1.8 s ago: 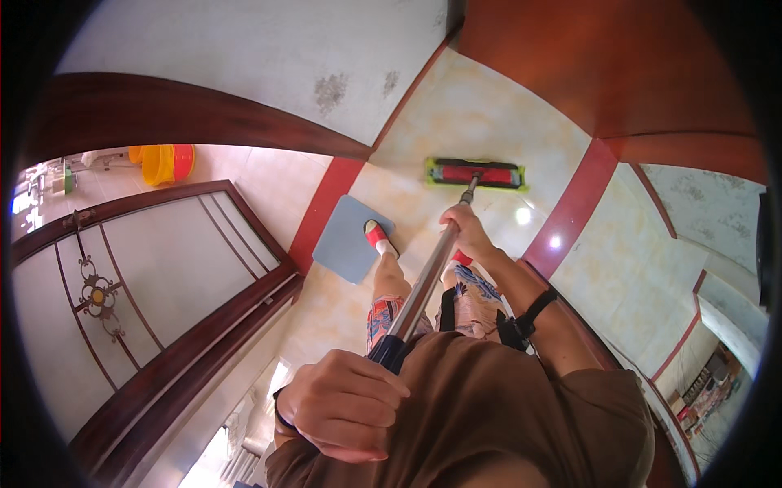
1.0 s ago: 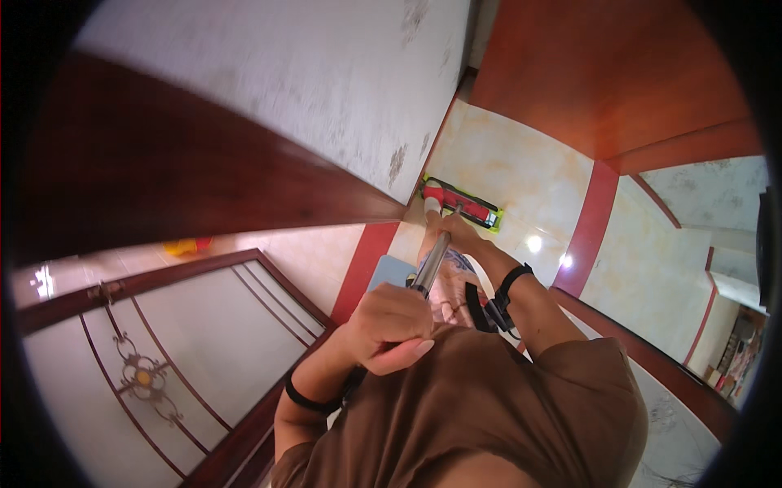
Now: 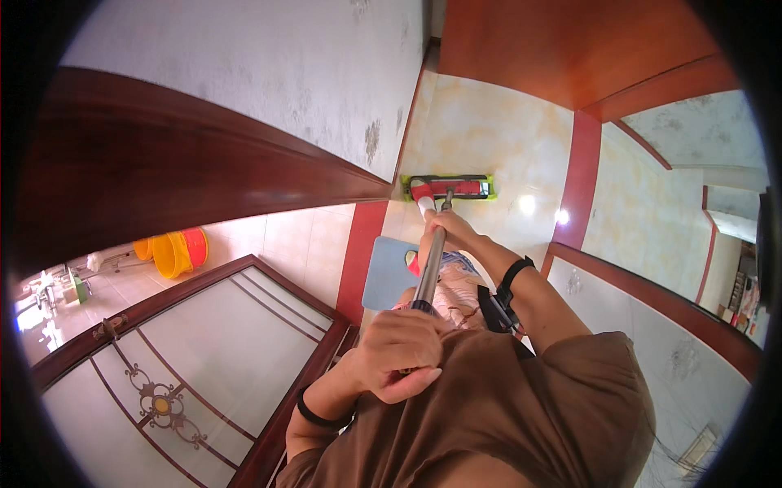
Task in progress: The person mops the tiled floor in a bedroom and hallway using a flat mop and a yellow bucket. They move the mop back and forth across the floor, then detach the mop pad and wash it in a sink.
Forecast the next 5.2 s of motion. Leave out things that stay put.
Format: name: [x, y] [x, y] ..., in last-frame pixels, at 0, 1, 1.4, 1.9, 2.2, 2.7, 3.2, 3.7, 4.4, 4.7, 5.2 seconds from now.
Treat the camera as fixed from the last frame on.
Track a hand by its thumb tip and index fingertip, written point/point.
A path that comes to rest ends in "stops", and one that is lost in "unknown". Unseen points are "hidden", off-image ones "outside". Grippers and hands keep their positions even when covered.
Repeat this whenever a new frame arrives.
flat mop with metal pole and red head: [437, 240] [543, 226] [588, 224] [500, 268] [472, 318] [501, 310] [487, 348] [481, 370] [489, 355] [490, 347] [510, 311]
lime green mop pad: [448, 187] [564, 171] [612, 183] [547, 220] [524, 263] [542, 252] [534, 285] [516, 334] [523, 320] [526, 307] [544, 261]
left hand: [434, 364]/[427, 367] [611, 324]/[592, 332] [568, 308]/[565, 309] [422, 396]/[418, 368] [391, 444]/[382, 424] [454, 432]/[448, 420] [437, 465]/[427, 448] [423, 487]/[420, 460] [424, 477]/[420, 446] [426, 469]/[420, 442] [460, 437]/[458, 428]
right hand: [432, 233]/[433, 231] [506, 236]/[502, 234] [534, 229]/[534, 219] [466, 273]/[465, 280] [434, 334]/[435, 337] [471, 329]/[472, 336] [460, 363]/[461, 367] [447, 371]/[457, 361] [449, 357]/[451, 362] [454, 352]/[452, 356] [478, 320]/[478, 324]

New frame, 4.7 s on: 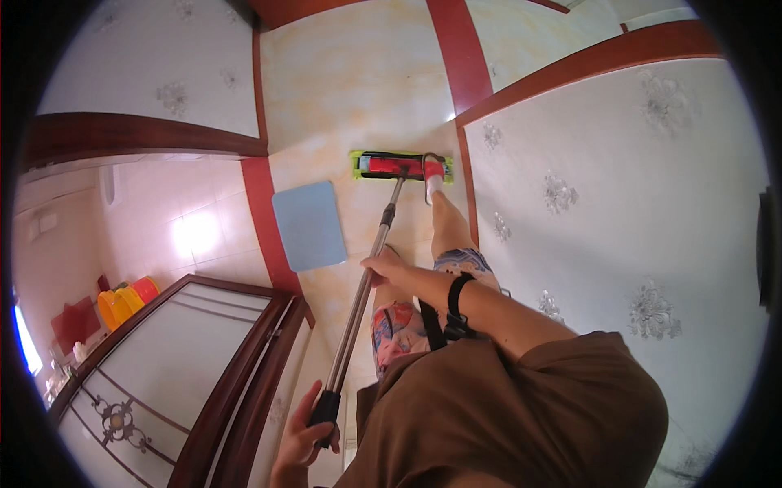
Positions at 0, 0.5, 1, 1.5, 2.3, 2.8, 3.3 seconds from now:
flat mop with metal pole and red head: [381, 235] [400, 187] [394, 216] [394, 191] [376, 24] outside outside
lime green mop pad: [401, 166] [410, 112] [411, 125] [404, 106] outside outside outside
left hand: [331, 428]/[321, 389] [383, 371]/[381, 359] [373, 409]/[368, 390] [373, 379]/[367, 361] [226, 20]/[232, 33] outside outside
right hand: [360, 266]/[365, 274] [382, 221]/[386, 226] [379, 247]/[383, 253] [377, 227]/[379, 231] [342, 64]/[340, 71] outside/[284, 4] [367, 10]/[362, 12]

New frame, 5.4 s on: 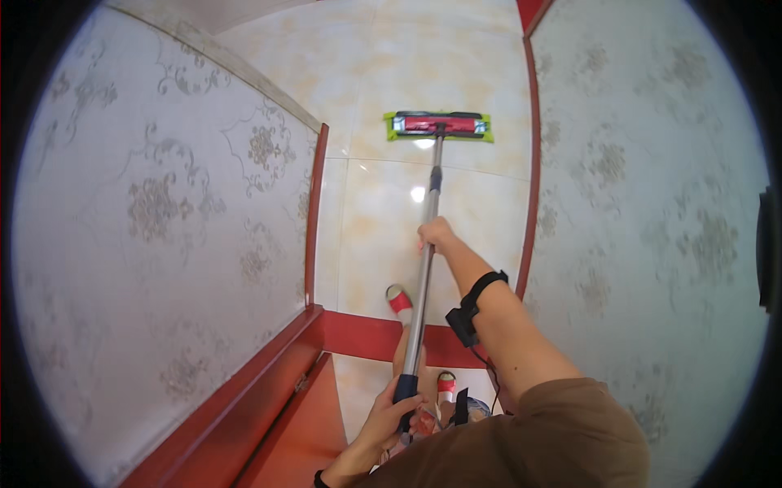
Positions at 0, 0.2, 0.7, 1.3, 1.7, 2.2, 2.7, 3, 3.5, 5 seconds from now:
flat mop with metal pole and red head: [433, 207] [457, 112] outside outside outside outside outside hidden hidden hidden
lime green mop pad: [439, 126] [458, 44] outside outside outside outside hidden hidden hidden hidden
left hand: [420, 407]/[417, 396] [474, 284]/[464, 279] [492, 16]/[487, 33] outside outside unknown
right hand: [419, 233]/[421, 233] [442, 154]/[442, 155] [455, 25]/[456, 25] outside outside outside outside outside unknown

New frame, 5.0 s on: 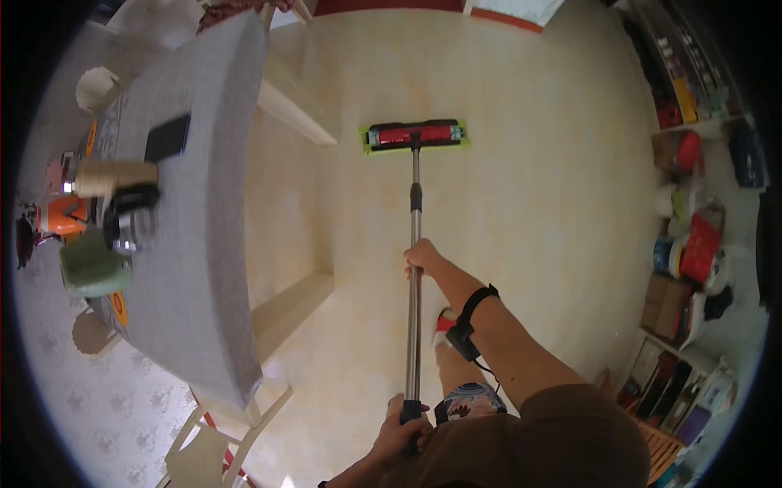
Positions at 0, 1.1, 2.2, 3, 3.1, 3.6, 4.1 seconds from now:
flat mop with metal pole and red head: [415, 226] [368, 23] outside outside outside outside outside
lime green mop pad: [414, 135] outside outside outside outside outside outside
left hand: [422, 431]/[420, 420] [369, 77]/[372, 91] outside unknown
right hand: [404, 265]/[407, 267] [362, 61]/[364, 65] outside outside outside outside outside

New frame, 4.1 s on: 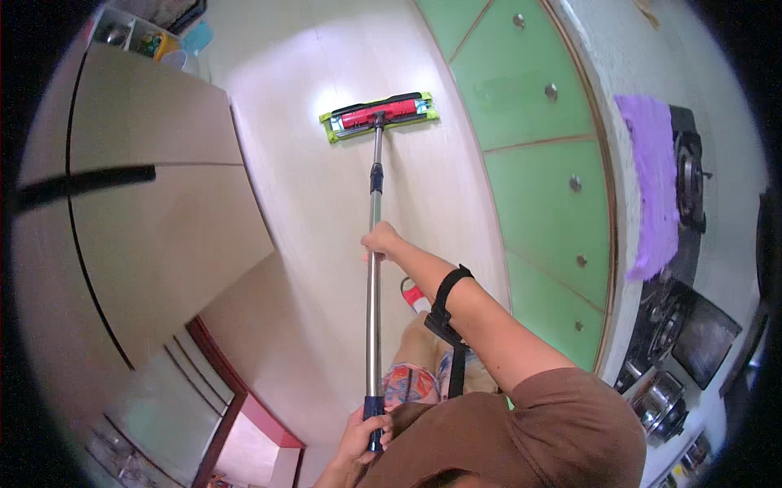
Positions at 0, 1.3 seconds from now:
flat mop with metal pole and red head: [375, 210] [399, 64]
lime green mop pad: [379, 116] outside
left hand: [395, 418]/[394, 404] [408, 373]/[411, 338]
right hand: [369, 244]/[372, 245] [376, 128]/[380, 129]

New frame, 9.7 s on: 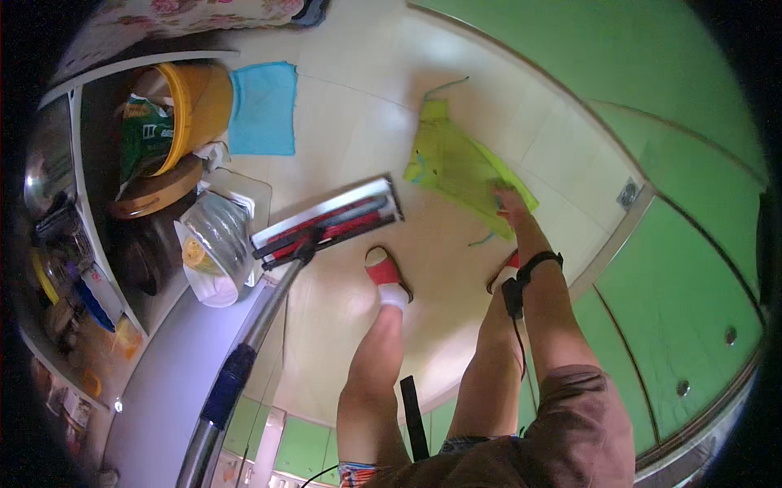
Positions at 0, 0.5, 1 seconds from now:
lime green mop pad: [464, 168] [453, 129] [527, 232]
right hand: [489, 193]/[495, 185] [418, 146]/[440, 114] [533, 223]/[534, 206]

